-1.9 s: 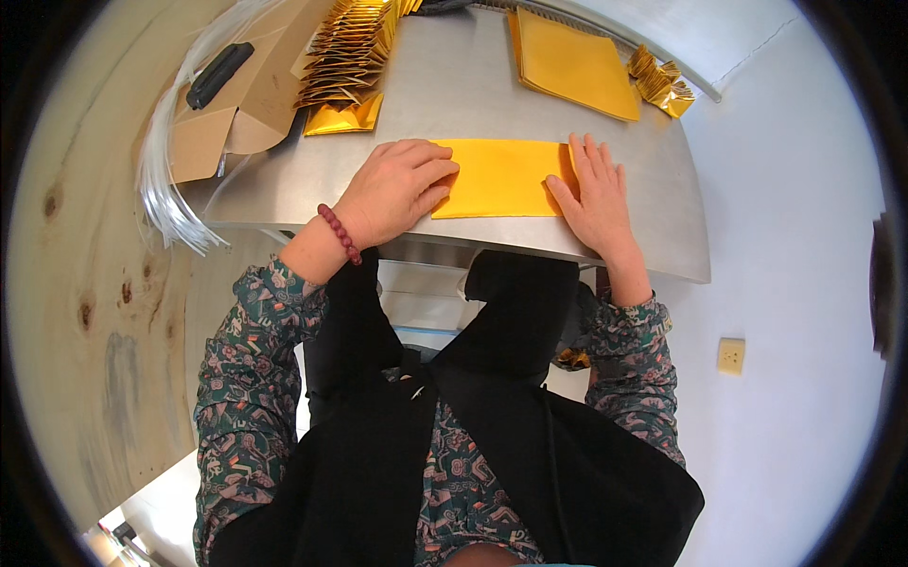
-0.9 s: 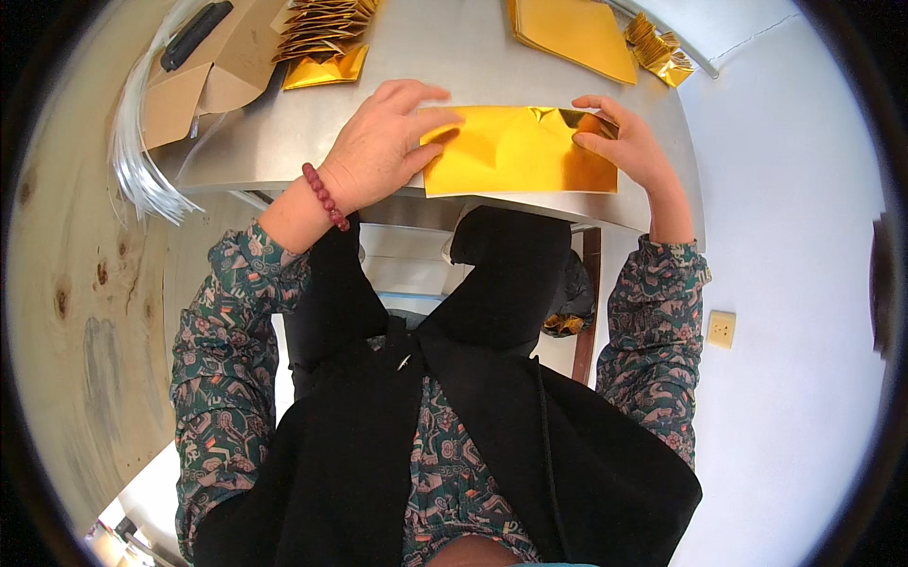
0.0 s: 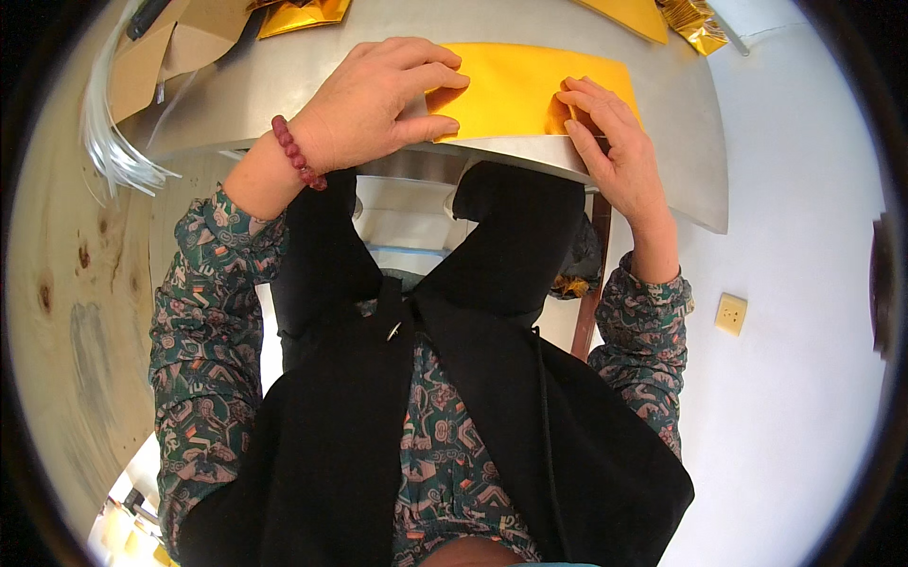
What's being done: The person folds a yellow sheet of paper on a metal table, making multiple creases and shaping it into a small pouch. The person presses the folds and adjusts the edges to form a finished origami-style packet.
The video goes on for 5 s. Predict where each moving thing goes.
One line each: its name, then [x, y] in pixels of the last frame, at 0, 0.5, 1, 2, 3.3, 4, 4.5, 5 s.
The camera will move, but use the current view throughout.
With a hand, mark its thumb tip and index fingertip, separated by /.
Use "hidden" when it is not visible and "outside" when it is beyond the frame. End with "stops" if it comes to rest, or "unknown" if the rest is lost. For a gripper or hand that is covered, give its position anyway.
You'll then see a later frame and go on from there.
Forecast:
yellow-gold foil paper sheet: [522, 91] [526, 90] [564, 90] [586, 98] [582, 166] [567, 122] [572, 123] [560, 97]
left hand: [439, 121]/[453, 78] [429, 126]/[452, 76] [444, 129]/[470, 77] [464, 138]/[490, 88] [503, 59]/[530, 34] [490, 122]/[510, 23] [505, 134]/[485, 58] [485, 140]/[484, 78]
right hand: [569, 124]/[566, 97] [592, 115]/[583, 91] [517, 166]/[544, 108] [565, 119]/[590, 70] [597, 284]/[620, 230] [578, 236]/[581, 199] [636, 195]/[639, 186] [653, 134]/[648, 127]

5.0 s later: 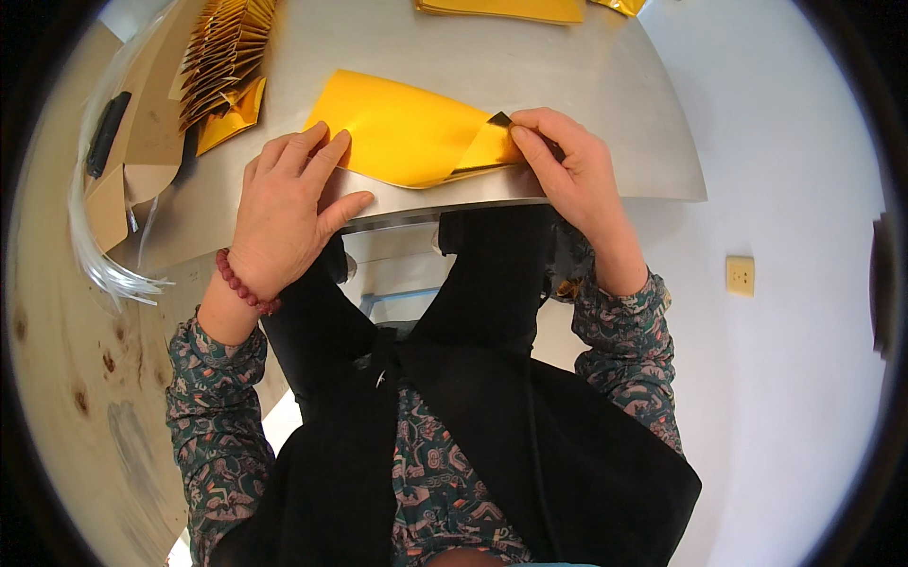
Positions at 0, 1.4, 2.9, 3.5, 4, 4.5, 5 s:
yellow-gold foil paper sheet: [409, 130] [451, 129] [473, 146] [475, 148] [477, 150] [474, 153] [486, 152]
left hand: [355, 195]/[340, 137] [336, 183]/[339, 148] [361, 239]/[374, 181] [416, 302]/[426, 216] [423, 318]/[426, 212] [420, 323]/[424, 217] [406, 334]/[418, 228]
right hand: [517, 130]/[512, 124] [417, 218]/[398, 181] [480, 181]/[491, 185] [492, 187]/[503, 188] [501, 186]/[512, 187] [499, 185]/[509, 187] [495, 192]/[508, 196]

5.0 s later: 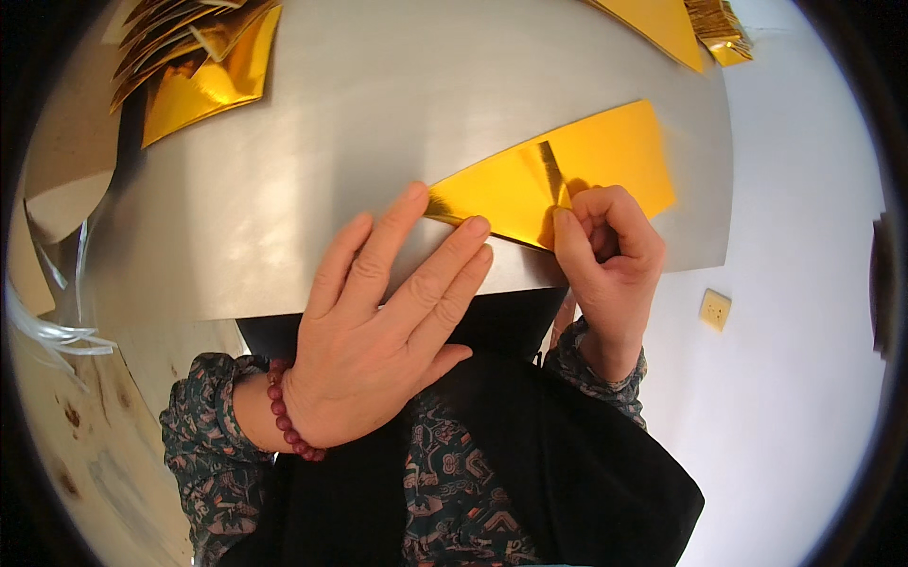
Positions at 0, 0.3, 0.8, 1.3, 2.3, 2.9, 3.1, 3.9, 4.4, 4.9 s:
yellow-gold foil paper sheet: [560, 177] [564, 177] [565, 174] [532, 171] [498, 138] [509, 115] [484, 112] [490, 112] [423, 61] [444, 121]
left hand: [438, 354]/[476, 256] [435, 354]/[478, 255] [443, 355]/[463, 242] [425, 336]/[428, 224] [399, 244]/[394, 160] [372, 204]/[384, 138] [337, 189]/[337, 125] [343, 210]/[362, 161] [489, 238]/[528, 185] [514, 299]/[537, 277]
right hand: [554, 217]/[569, 228] [555, 218]/[570, 227] [552, 215]/[567, 224] [522, 205]/[539, 213] [481, 253]/[487, 195] [495, 223]/[490, 173] [479, 212]/[473, 166] [488, 191]/[501, 172] [460, 85]/[484, 86] [423, 150]/[460, 77]

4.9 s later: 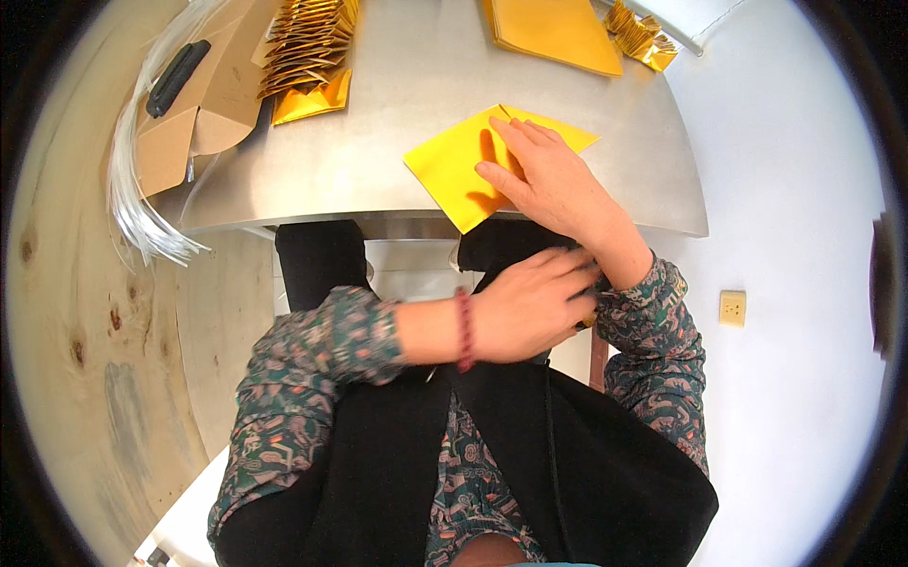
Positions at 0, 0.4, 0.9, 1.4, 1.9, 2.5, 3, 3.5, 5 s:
left hand: [564, 317]/[582, 292] [446, 205]/[464, 179] [456, 232]/[471, 207] [417, 218]/[423, 176] [412, 217]/[415, 162] [456, 268]/[483, 202] [462, 272]/[474, 182] [452, 282]/[470, 191] [428, 282]/[451, 199]
right hand: [477, 175]/[497, 126] [480, 238]/[475, 152] [484, 221]/[472, 155] [487, 203]/[477, 161] [505, 183]/[507, 166] [508, 173]/[524, 175] [511, 170]/[527, 169] [513, 171]/[527, 170] [505, 171]/[524, 172]

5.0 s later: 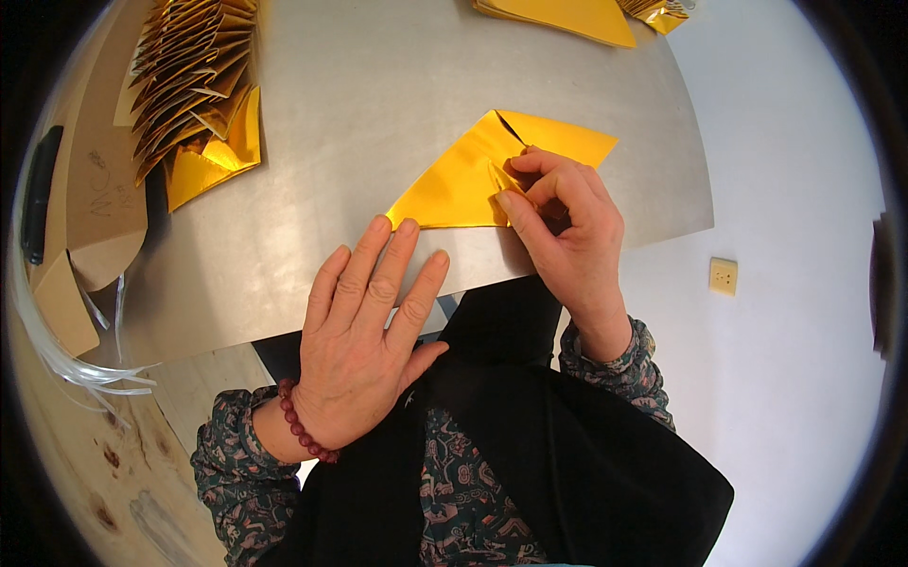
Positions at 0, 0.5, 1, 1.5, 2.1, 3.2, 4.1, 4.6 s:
yellow-gold foil paper sheet: [494, 167] [491, 169] [487, 170] [477, 174] [488, 187] [482, 171] [489, 186] [493, 185]
left hand: [425, 346]/[443, 257] [423, 345]/[441, 258] [409, 342]/[431, 260] [422, 329]/[420, 242] [416, 309]/[422, 237] [513, 305]/[523, 239] [394, 299]/[377, 233] [420, 285]/[431, 232]
right hand: [506, 197]/[533, 202] [501, 197]/[531, 203] [496, 198]/[526, 202] [492, 192]/[506, 174] [523, 223]/[491, 190] [524, 218]/[491, 182] [522, 221]/[490, 189] [508, 228]/[484, 198]

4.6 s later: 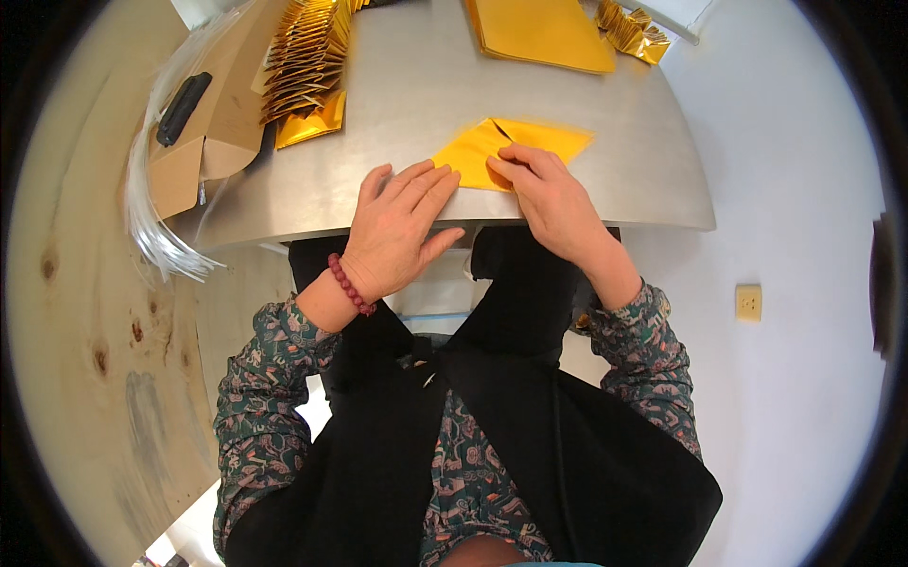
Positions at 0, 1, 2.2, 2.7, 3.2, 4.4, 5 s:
left hand: [448, 229]/[455, 178] [485, 174]/[485, 134] [496, 183]/[471, 141] [506, 188]/[480, 141] [513, 198]/[500, 140] [509, 258]/[511, 194] [491, 204]/[480, 147]
right hand: [516, 190]/[496, 165] [497, 124]/[478, 111] [567, 183]/[564, 156] [496, 154]/[490, 122] [504, 159]/[496, 121] stops

